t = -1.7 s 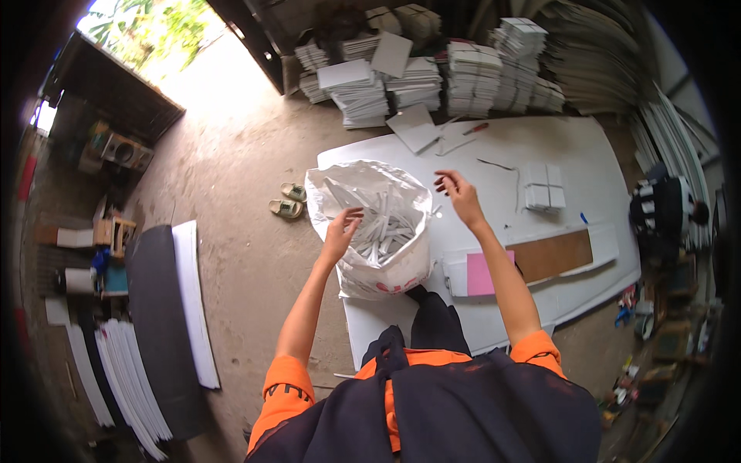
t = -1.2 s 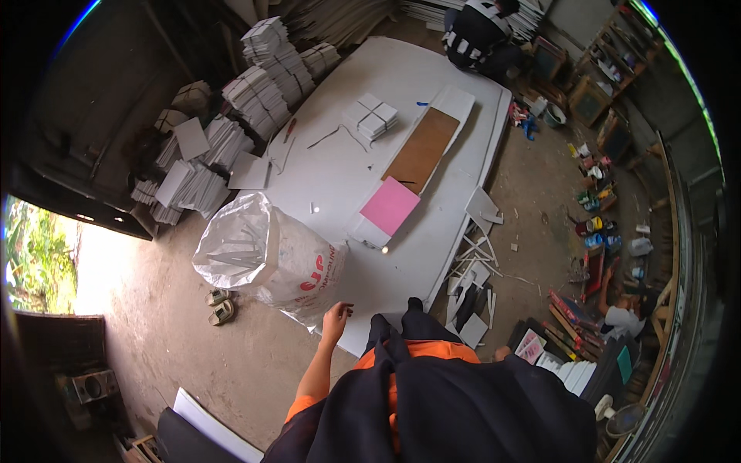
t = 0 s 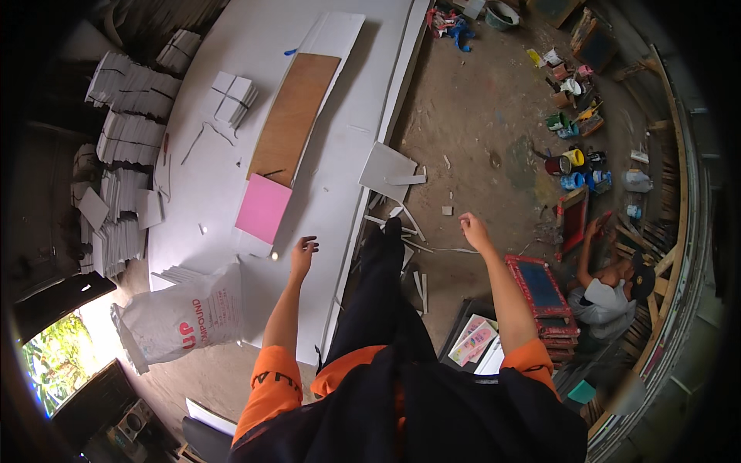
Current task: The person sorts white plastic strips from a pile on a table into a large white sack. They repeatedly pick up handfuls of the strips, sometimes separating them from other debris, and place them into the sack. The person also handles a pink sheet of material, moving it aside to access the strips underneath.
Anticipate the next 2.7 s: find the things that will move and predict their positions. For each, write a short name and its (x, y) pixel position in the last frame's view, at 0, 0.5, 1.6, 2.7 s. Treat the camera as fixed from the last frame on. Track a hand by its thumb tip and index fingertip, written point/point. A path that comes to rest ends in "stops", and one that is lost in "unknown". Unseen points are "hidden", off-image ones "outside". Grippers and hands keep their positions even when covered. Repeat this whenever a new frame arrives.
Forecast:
square white plastic sheet: (387, 172) (387, 172) (373, 152) (95, 321)
short flat white plastic strip: (406, 179) (406, 179) (409, 149) (95, 297)
left hand: (312, 243)/(314, 237) (380, 204)/(376, 203) (372, 183)/(364, 184) (120, 350)/(126, 356)
right hand: (461, 222)/(460, 221) (434, 188)/(438, 175) (404, 162)/(404, 146) (85, 305)/(84, 284)

